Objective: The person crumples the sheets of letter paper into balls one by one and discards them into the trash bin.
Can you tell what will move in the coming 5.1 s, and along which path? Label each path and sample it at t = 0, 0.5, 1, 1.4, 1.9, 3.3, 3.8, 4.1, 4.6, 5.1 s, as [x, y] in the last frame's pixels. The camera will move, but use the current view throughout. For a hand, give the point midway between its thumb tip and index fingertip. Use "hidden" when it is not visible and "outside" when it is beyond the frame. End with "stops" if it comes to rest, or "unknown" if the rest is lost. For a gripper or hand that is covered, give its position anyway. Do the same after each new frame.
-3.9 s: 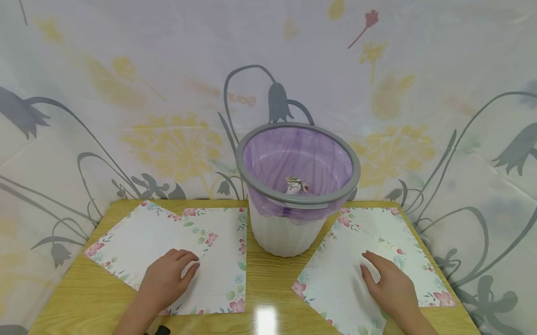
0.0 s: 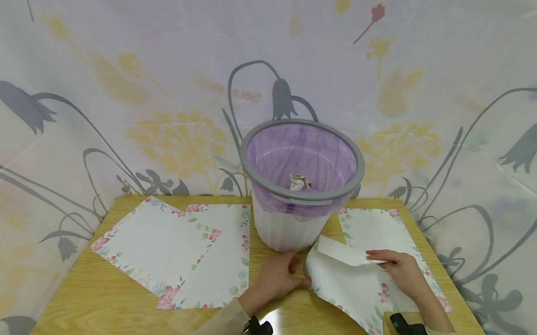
floral letter paper sheet: [348, 279] [346, 282] [346, 280] [345, 281] [344, 282] [335, 265] [336, 269] [337, 270] [335, 277] [336, 268]
left hand: [307, 272] [311, 267] [321, 269] [319, 268] [319, 268] [334, 256] [331, 260] [327, 263] [323, 260] [308, 255]
right hand: [372, 257] [372, 262] [370, 266] [365, 277] [347, 275] [345, 266] [339, 270] [342, 268] [339, 264] [343, 261]

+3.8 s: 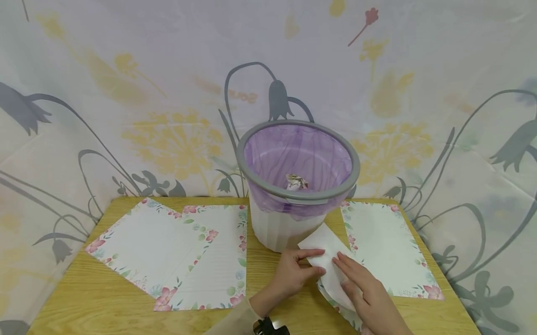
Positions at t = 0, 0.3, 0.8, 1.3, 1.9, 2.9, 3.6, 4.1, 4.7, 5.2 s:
floral letter paper sheet: [332, 268] [334, 269] [332, 276] [332, 267] [324, 267] [316, 270] [318, 274] [322, 273] [324, 272] [324, 267]
left hand: [327, 259] [324, 262] [320, 260] [305, 255] [309, 256] [312, 267] [313, 267] [311, 264] [311, 265] [314, 260]
right hand: [336, 269] [339, 267] [336, 263] [340, 260] [337, 263] [332, 263] [324, 265] [333, 258] [341, 263] [342, 256]

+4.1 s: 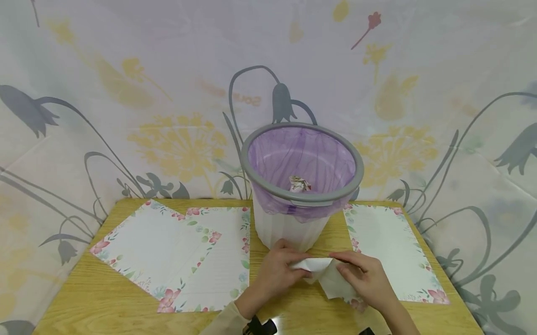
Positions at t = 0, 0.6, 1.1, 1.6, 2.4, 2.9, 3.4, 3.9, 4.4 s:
right hand: [336, 261] [345, 266] [345, 258] [340, 256] [334, 264] [332, 269] [329, 271] stops

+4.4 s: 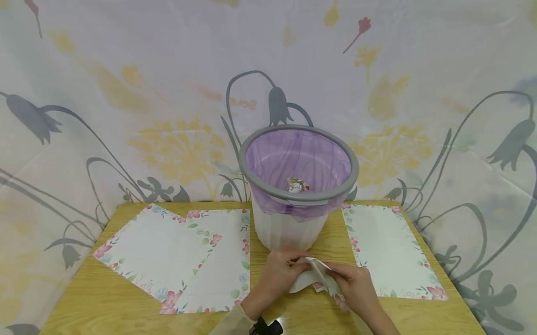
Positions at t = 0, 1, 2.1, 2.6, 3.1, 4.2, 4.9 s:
left hand: [315, 261] [314, 258] [318, 264] [316, 278] [310, 265] [306, 257] [309, 262]
right hand: [326, 267] [328, 259] [332, 261] [329, 258] [324, 269] [322, 270] [314, 265]

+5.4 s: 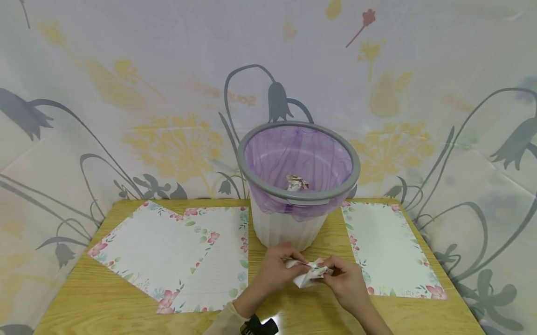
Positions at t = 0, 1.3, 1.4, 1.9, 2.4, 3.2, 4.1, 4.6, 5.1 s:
floral letter paper sheet: [309, 273] [309, 282] [308, 281] [311, 275] [309, 266] [306, 264] [305, 269] [300, 264] [285, 256]
left hand: [310, 264] [301, 282] [300, 281] [304, 271] [303, 264] [308, 257] [314, 268] [308, 267] [290, 259]
right hand: [323, 272] [319, 276] [318, 276] [321, 271] [309, 272] [313, 265] [309, 263] [312, 258] [344, 226]

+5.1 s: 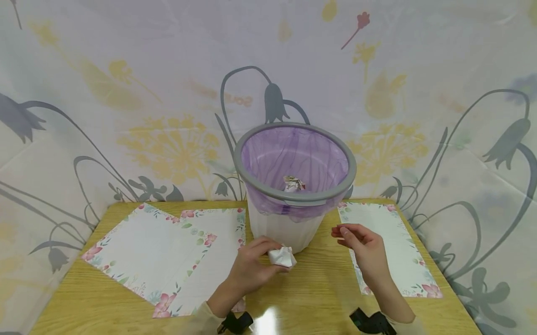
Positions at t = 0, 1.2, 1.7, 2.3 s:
floral letter paper sheet: [283, 257] [212, 204] [206, 166] [242, 137]
left hand: [288, 260] [219, 206] [214, 170] [243, 133]
right hand: [341, 226] [353, 165] stops

